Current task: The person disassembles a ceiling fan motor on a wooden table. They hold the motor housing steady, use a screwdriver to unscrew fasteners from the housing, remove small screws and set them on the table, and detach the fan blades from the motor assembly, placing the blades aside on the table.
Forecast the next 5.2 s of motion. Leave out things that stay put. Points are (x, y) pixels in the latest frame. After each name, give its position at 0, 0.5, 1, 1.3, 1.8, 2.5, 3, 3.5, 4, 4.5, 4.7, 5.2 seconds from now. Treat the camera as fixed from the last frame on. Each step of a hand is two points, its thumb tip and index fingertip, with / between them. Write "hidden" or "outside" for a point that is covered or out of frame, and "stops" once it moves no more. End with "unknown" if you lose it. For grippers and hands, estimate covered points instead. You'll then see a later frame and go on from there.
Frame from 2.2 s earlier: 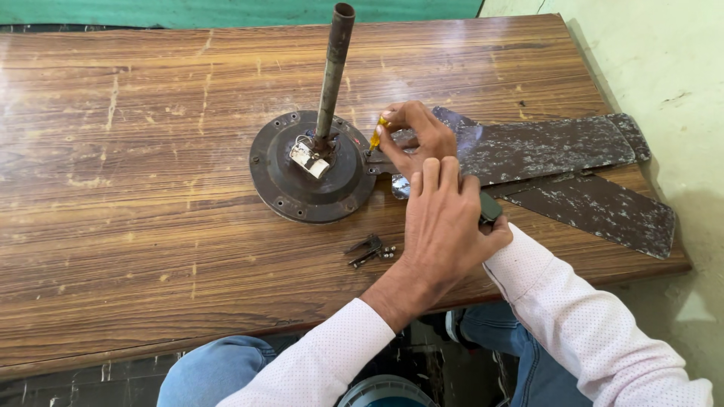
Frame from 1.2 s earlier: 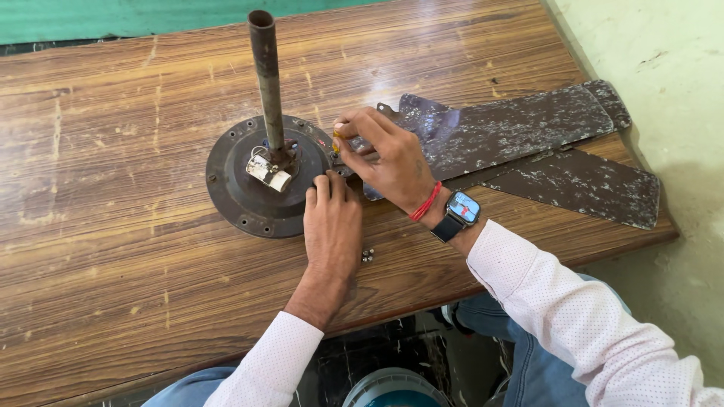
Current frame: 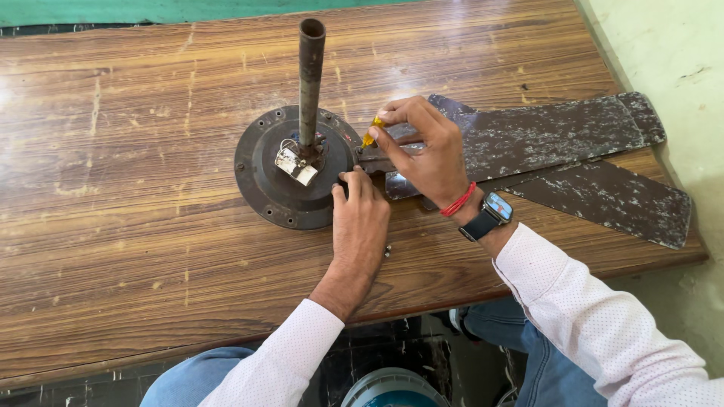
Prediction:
right hand: (375, 131)/(383, 121) (379, 129)/(385, 119) (379, 131)/(384, 121) (380, 131)/(384, 121) (379, 132)/(384, 123) (379, 133)/(385, 123) (377, 136)/(383, 123) (376, 136)/(378, 113) (377, 134)/(369, 103) (376, 135)/(373, 112) stops

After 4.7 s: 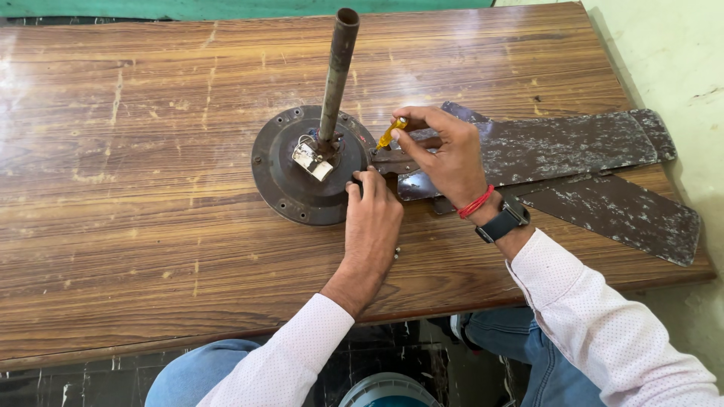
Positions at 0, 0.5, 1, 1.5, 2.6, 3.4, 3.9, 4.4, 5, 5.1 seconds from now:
yellow-handled screwdriver: (387, 137) (390, 135) (408, 142) (445, 194) (435, 221) (420, 157) stops
left hand: (381, 207)/(373, 178) (379, 207)/(373, 177) (377, 207)/(374, 179) (375, 202)/(377, 179) (368, 207)/(378, 172) (364, 212)/(374, 167) (356, 222)/(370, 167) (355, 212)/(368, 164) (371, 187)/(305, 126) (370, 192)/(307, 123)
right hand: (396, 135)/(393, 113) (398, 136)/(396, 113) (420, 135)/(417, 109) (440, 168)/(427, 164) (417, 229)/(410, 220) (393, 178)/(393, 148) stops

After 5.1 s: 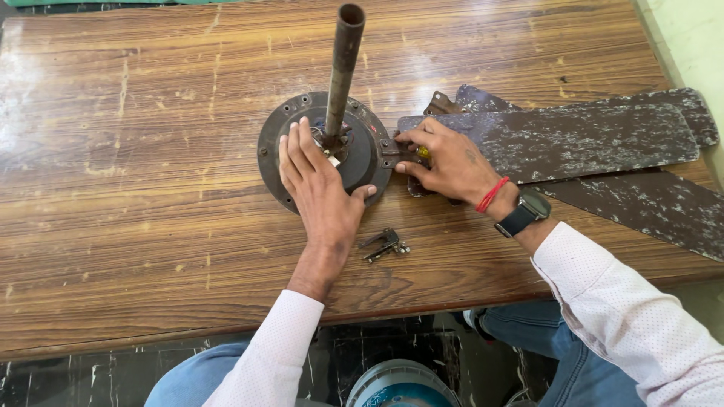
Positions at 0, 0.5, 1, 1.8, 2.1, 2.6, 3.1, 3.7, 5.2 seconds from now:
yellow-handled screwdriver: (423, 153) (417, 151) (418, 154) (416, 153) (416, 153) (417, 154) (417, 155) (425, 149) (412, 168)
left hand: (374, 188)/(305, 117) (380, 186)/(315, 120) (382, 167)/(314, 121) (380, 165)/(315, 125) stops
right hand: (396, 171)/(396, 141) (393, 169)/(395, 139) (394, 170)/(394, 138) (397, 169)/(395, 139) (395, 170)/(395, 138) (395, 169)/(395, 138) (394, 169)/(395, 138) (397, 153)/(392, 128) (391, 167)/(384, 158)

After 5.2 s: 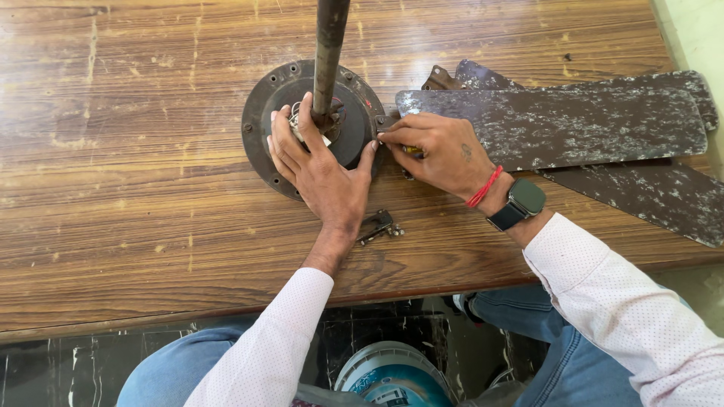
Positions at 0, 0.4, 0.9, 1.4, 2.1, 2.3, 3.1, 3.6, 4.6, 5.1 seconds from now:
yellow-handled screwdriver: (412, 149) (413, 148) (415, 146) (446, 132) (418, 114) (413, 116) (400, 122) (396, 125) stops
right hand: (389, 147)/(382, 138) (385, 149)/(387, 132) (384, 149)/(390, 135) (448, 102)/(414, 81) (423, 111)/(428, 66) (416, 114)/(430, 78) (411, 121)/(417, 100) (405, 129)/(401, 103) (404, 129)/(406, 115) (404, 128)/(404, 120)

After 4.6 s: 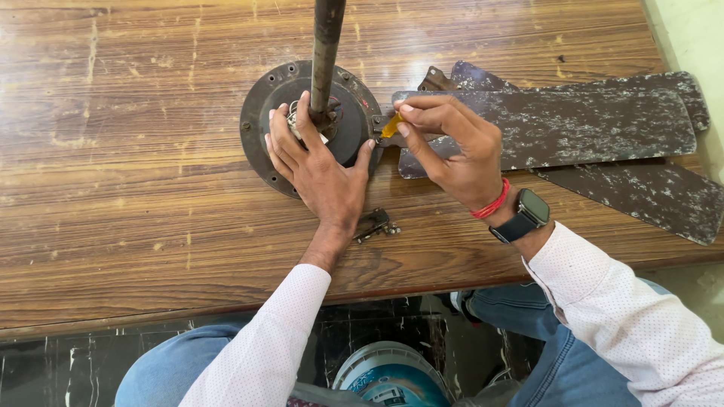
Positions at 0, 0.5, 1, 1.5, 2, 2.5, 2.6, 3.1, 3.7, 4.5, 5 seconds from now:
right hand: (402, 129)/(404, 115) (402, 128)/(403, 119) (409, 116)/(409, 104) (406, 122)/(408, 111) stops

